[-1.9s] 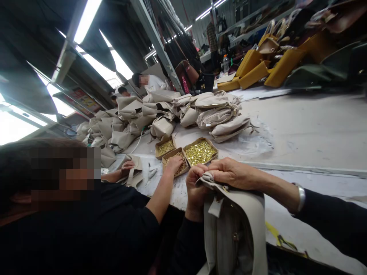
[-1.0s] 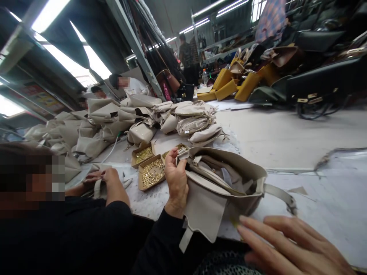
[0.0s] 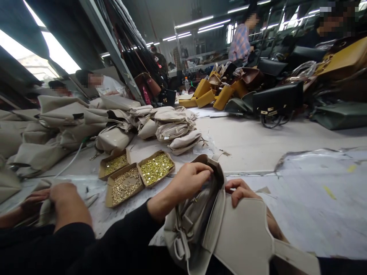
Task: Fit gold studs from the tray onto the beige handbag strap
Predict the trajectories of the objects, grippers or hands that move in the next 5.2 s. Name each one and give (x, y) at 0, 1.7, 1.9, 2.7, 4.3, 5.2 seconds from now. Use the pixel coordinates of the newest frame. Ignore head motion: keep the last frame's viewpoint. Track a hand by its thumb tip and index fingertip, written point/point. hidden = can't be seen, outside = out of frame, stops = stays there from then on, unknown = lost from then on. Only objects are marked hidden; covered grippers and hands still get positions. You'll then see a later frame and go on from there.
beige handbag: (209, 222) (195, 220) (194, 215) (188, 214) hidden hidden
left hand: (205, 178)/(212, 180) (184, 189)/(189, 186) (176, 196)/(182, 197) (185, 195)/(188, 196) (61, 182)/(58, 189) unknown

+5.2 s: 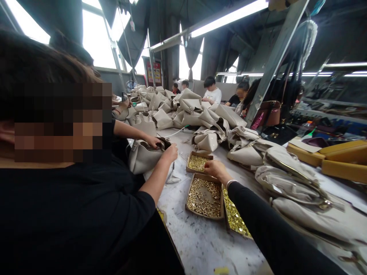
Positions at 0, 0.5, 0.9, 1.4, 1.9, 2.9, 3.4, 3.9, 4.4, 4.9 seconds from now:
gold stud post: hidden (217, 161) hidden outside outside outside outside outside outside hidden
right hand: (204, 169)/(207, 169) (217, 162)/(219, 163) unknown

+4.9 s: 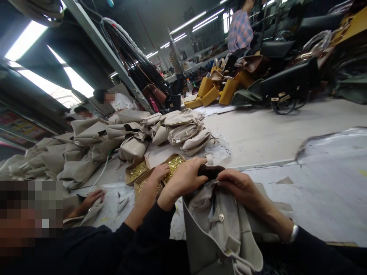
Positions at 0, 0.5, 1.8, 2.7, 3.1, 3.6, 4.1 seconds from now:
left hand: (203, 178)/(208, 164) (201, 169)/(203, 169) (203, 169)/(200, 176) (202, 174)/(204, 184) (203, 175)/(206, 183) (201, 176)/(204, 185) (200, 176)/(204, 184)
right hand: (222, 182)/(220, 184) (219, 176)/(218, 179) (209, 180)/(209, 185) (210, 181)/(207, 186) (211, 179)/(207, 183) (209, 179)/(206, 184) (204, 181)/(209, 179)

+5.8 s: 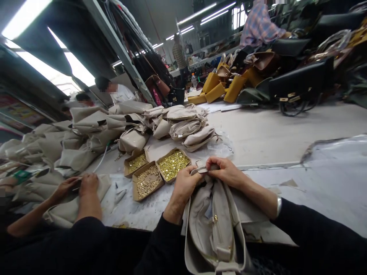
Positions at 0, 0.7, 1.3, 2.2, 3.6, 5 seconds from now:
beige handbag: (214, 223) (218, 222) (216, 223) (216, 222) (211, 231) (192, 207)
left hand: (208, 172)/(203, 173) (209, 171)/(202, 171) (206, 170)/(204, 170) (202, 169)/(201, 168) (195, 188)/(201, 185) (213, 201)/(216, 192)
right hand: (210, 174)/(208, 171) (211, 175)/(208, 170) (208, 172)/(206, 166) (206, 171)/(205, 168) (203, 182)/(202, 189) (155, 184)/(157, 186)

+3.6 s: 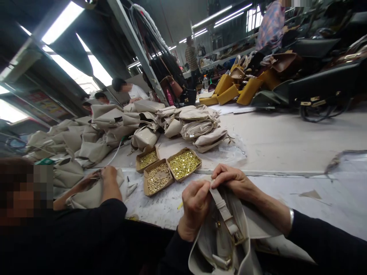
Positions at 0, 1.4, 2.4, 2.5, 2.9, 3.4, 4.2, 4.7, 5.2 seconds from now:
beige handbag: (224, 233) (202, 206) (223, 204) (220, 207) (202, 233) (229, 247) (223, 248) (223, 250) (220, 254)
gold stud cap: hidden hidden (154, 179) (162, 170) (216, 188) (224, 199) (222, 202) hidden hidden
left hand: (207, 188)/(213, 185) (225, 202)/(228, 194) (228, 201)/(226, 203) unknown
right hand: (217, 182)/(215, 189) (165, 181)/(167, 182) (153, 176)/(160, 174) (160, 169)/(166, 168) (215, 187)/(211, 192) (227, 192)/(226, 203) (222, 195)/(218, 207) (222, 199)/(225, 211) (209, 205)/(228, 208)

